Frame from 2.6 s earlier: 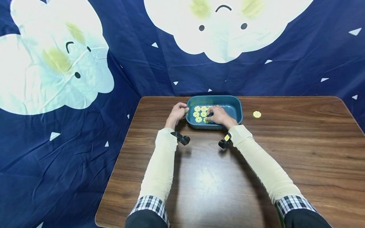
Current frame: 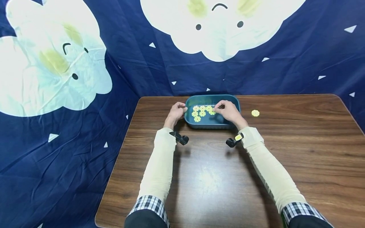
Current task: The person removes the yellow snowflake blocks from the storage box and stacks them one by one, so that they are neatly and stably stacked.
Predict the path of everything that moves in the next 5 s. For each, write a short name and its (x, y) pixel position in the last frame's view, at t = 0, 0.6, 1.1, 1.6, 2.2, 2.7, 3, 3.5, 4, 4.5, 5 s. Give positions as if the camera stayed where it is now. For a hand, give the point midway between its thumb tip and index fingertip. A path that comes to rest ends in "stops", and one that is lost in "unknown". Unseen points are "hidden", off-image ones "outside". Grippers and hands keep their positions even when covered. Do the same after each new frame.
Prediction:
yellow snowflake block: (212, 111) (220, 107) (227, 104) (235, 103) (242, 103) (248, 104) (250, 105) (254, 107) (257, 110) (256, 112) (256, 113)
right hand: (210, 109) (218, 105) (226, 102) (234, 101) (241, 102) (247, 103) (250, 104) (254, 106) (257, 108) (257, 111) (257, 111)

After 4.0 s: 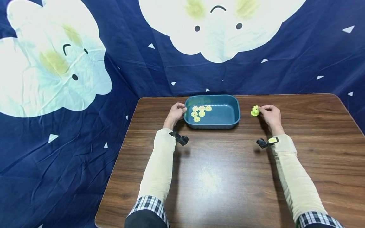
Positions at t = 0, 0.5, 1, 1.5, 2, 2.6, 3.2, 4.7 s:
right hand: (256, 108) (256, 110) (256, 111) (256, 111) (256, 110) (260, 108) (257, 104) (234, 98)

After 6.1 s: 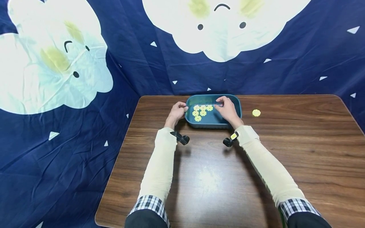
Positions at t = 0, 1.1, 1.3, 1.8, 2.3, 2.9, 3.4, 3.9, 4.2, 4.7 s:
yellow snowflake block: (210, 108) (210, 108) (210, 108) (211, 112) (210, 111) (209, 108) (212, 104) (219, 101) (224, 99) (232, 98)
right hand: (211, 103) (205, 107) (204, 108) (207, 112) (208, 109) (208, 106) (211, 103) (219, 99) (224, 98) (231, 97)

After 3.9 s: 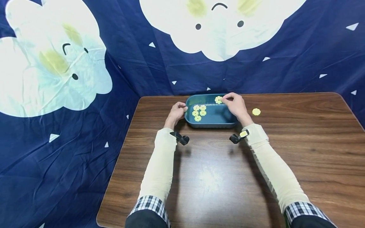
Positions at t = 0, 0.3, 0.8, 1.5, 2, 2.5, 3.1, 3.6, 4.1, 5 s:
yellow snowflake block: (218, 100) (223, 98) (231, 97) (241, 98) (247, 99) (252, 102) (256, 105) (258, 109) stops
right hand: (218, 99) (223, 97) (231, 96) (241, 97) (247, 99) (253, 101) (256, 105) (258, 109) stops

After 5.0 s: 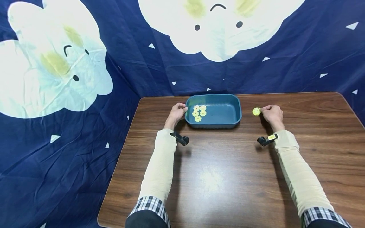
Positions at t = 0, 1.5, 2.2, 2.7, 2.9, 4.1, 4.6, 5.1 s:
right hand: (259, 110) (254, 102) (241, 99) (231, 99) (226, 100) (205, 106) (202, 109) (199, 113)

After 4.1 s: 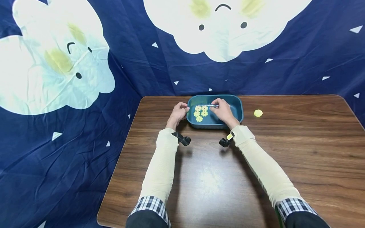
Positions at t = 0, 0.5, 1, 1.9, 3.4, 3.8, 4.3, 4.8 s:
yellow snowflake block: (204, 113) (204, 113) (204, 114) (205, 114) (211, 111) (218, 109) (228, 106) (240, 105)
right hand: (207, 106) (204, 110) (201, 113) (203, 114) (210, 110) (217, 108) (228, 105) (239, 104)

